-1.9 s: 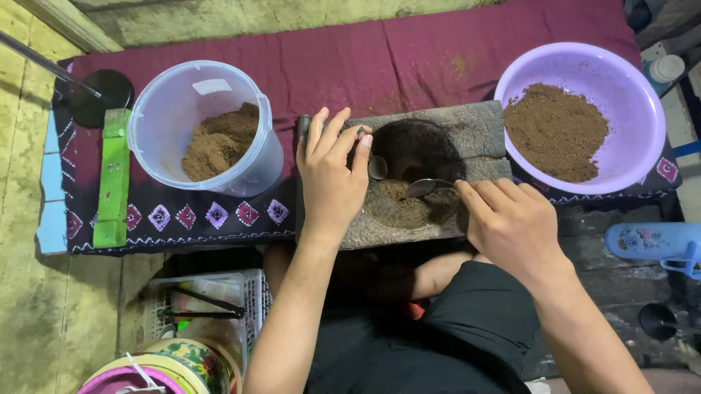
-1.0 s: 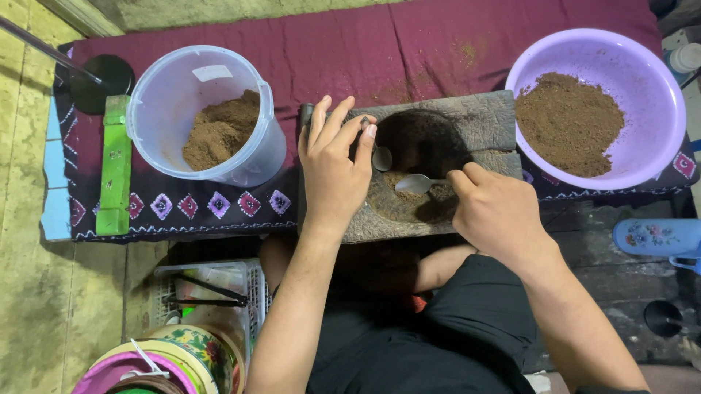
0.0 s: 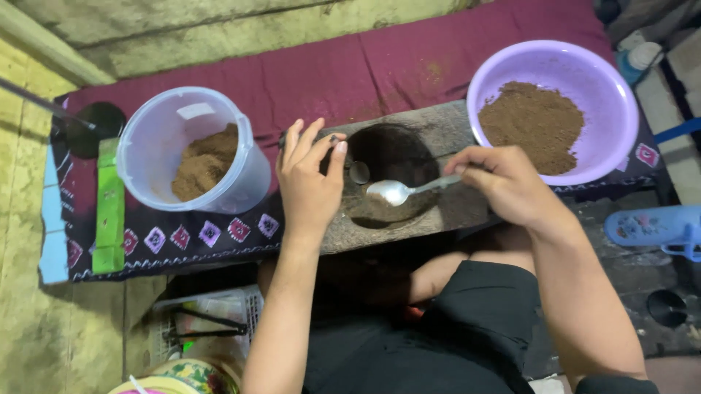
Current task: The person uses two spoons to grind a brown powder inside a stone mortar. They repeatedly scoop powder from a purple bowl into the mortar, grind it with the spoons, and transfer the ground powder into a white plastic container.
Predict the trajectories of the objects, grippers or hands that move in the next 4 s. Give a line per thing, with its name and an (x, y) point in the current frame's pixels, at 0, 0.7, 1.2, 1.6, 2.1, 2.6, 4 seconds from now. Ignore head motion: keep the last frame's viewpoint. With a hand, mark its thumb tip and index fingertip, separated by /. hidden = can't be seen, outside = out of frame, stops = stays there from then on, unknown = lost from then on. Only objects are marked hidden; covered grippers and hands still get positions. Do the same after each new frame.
large metal spoon: (414, 189) (592, 116) (419, 139) (411, 157) (408, 164) (401, 164) (405, 178)
small metal spoon: (355, 165) (358, 164) (349, 162) (369, 168) (369, 170) (354, 161) (351, 167)
left hand: (342, 144)/(344, 140) (344, 145)/(345, 141) (333, 142)/(331, 136) (372, 166)/(374, 158) (358, 191)/(374, 183) (350, 172)/(353, 167) (348, 166)/(348, 166)
right hand: (462, 167)/(445, 168) (627, 143)/(627, 124) (467, 150)/(464, 146) (436, 157)/(437, 154) (423, 176)/(433, 184) (417, 177)/(429, 187) (426, 195)/(440, 204)

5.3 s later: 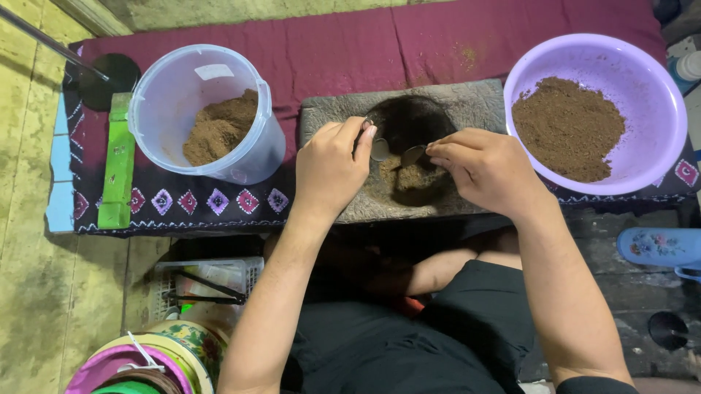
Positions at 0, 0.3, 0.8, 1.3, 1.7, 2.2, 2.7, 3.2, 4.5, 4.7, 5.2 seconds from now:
large metal spoon: (422, 152) (414, 140) (420, 148) (422, 146) (423, 144) (424, 144) (422, 144) (428, 146) (407, 141) (400, 148) (417, 179)
small metal spoon: (377, 142) (376, 143) (378, 143) (379, 144) (381, 141) (382, 143) (382, 141) (385, 141) (382, 144) (375, 149) (367, 153)
left hand: (371, 132)/(365, 131) (372, 133)/(368, 132) (375, 138)/(375, 132) (375, 136)/(373, 129) (378, 129)/(375, 123) (380, 127)/(376, 124) (381, 126)/(377, 121) (383, 127)/(377, 122) (377, 140)/(372, 144) (368, 131)/(366, 133) (354, 135)/(353, 138)
right hand: (436, 154)/(431, 155) (432, 153)/(422, 151) (435, 153)/(430, 156) (434, 147)/(433, 149) (436, 139)/(434, 140) (439, 136)/(435, 139) (440, 135)/(434, 134) (444, 136)/(437, 136) (429, 150)/(414, 146) (425, 160)/(406, 154) (441, 188)/(424, 186)

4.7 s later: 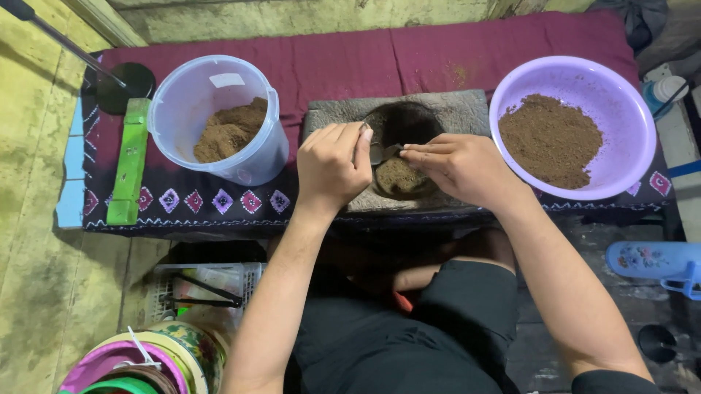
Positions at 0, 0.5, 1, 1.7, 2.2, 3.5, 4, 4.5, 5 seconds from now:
large metal spoon: (396, 149) (411, 177) (416, 181) (416, 153) (416, 158) (417, 186) (411, 186) (548, 119) (630, 124)
right hand: (419, 160)/(402, 155) (433, 185)/(418, 183) (448, 194)/(426, 187) (437, 170)/(426, 160) (440, 174)/(428, 165) (456, 194)/(443, 180) (437, 170)/(439, 175) (582, 112)/(572, 111) (657, 164)/(652, 128)

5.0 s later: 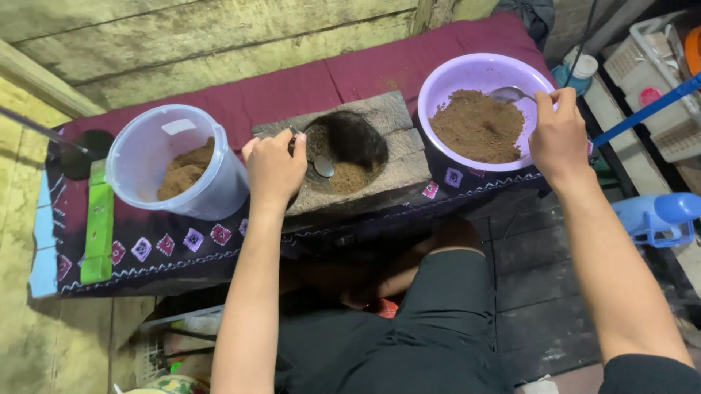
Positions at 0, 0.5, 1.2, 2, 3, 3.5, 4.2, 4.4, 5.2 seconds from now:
large metal spoon: (524, 96) (365, 140) (370, 163) (369, 167) (360, 157) (354, 144) (355, 156) (353, 157) (350, 162)
small metal spoon: (317, 160) (316, 162) (313, 165) (318, 164) (311, 148) (302, 128) (305, 149) (309, 154) (314, 162)
left hand: (301, 134)/(299, 156) (303, 138)/(296, 150) (303, 139)/(299, 149) (305, 138)/(301, 140) (297, 125)/(294, 132) (289, 122)/(300, 128) (294, 133)/(295, 139) (296, 132)/(297, 137) (301, 135)/(299, 138)
right hand: (555, 124)/(540, 95) (392, 137)/(379, 130) (379, 142)/(370, 133) (381, 145)/(373, 137) (374, 145)/(364, 132) (375, 143)/(365, 129) (372, 149)/(362, 135) (371, 151)/(354, 136) (359, 154)/(351, 149)

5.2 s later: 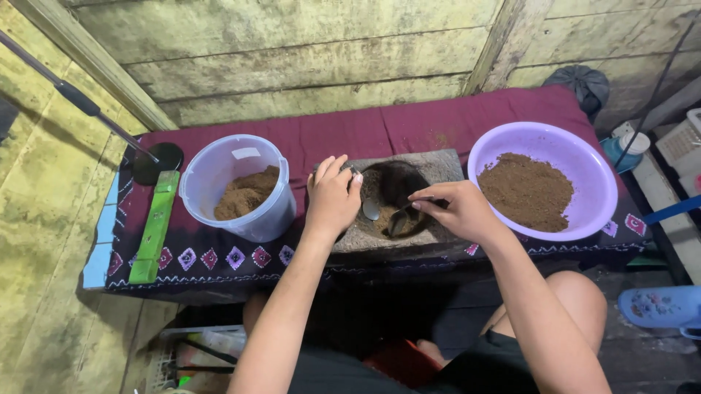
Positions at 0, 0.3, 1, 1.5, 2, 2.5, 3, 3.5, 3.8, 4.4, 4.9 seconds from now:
large metal spoon: (406, 210) (409, 210) (413, 207) (402, 205) (388, 204) (385, 196) (396, 196) (387, 193) (397, 206) (403, 199) (406, 203)
small metal spoon: (367, 202) (369, 203) (378, 207) (386, 204) (371, 197) (367, 198) (367, 191) (365, 187) (365, 188) (367, 196) (382, 207)
left hand: (360, 177)/(356, 179) (359, 177)/(357, 177) (369, 182)/(369, 187) (379, 205)/(387, 201) (365, 192)/(369, 188) (366, 190)/(367, 188) (365, 189)/(367, 186) (364, 187)/(365, 181) (360, 191)/(365, 184) (363, 194)/(366, 194) (369, 210)/(382, 202)
right hand: (416, 204)/(409, 198) (417, 204)/(412, 198) (426, 200)/(417, 201) (423, 214)/(410, 208) (417, 219)/(401, 215) (413, 211)/(401, 211) (418, 205)/(408, 200) (410, 205)/(400, 201) (426, 205)/(410, 214) (426, 198)/(418, 202) (421, 203)/(418, 208)

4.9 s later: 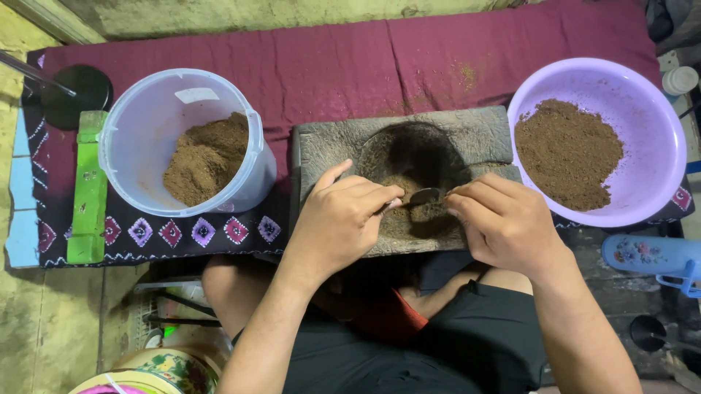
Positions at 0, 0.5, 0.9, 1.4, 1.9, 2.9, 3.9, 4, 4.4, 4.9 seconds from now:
large metal spoon: (434, 196) (435, 194) (431, 201) (425, 208) (423, 213) (426, 194) stops
small metal spoon: (400, 202) (392, 200) (385, 186) (382, 179) (380, 181) (376, 183) (385, 188) (386, 188) (385, 187) (380, 184)
left hand: (381, 205)/(400, 195) (387, 196)/(395, 191) (382, 187)/(387, 180) (377, 177)/(378, 169) (374, 175)/(377, 169) (372, 174)/(373, 169) (378, 174)/(372, 168) (377, 174)/(371, 168) (377, 172)/(371, 168) (374, 169)/(367, 163)
right hand: (456, 200)/(450, 205) (460, 194)/(458, 200) (457, 200)/(451, 193) (446, 207)/(450, 209) (451, 206)/(450, 210) (457, 194)/(448, 196) (459, 193)/(442, 190) (460, 192)/(439, 189) (456, 191)/(438, 192) (458, 193)/(444, 196)

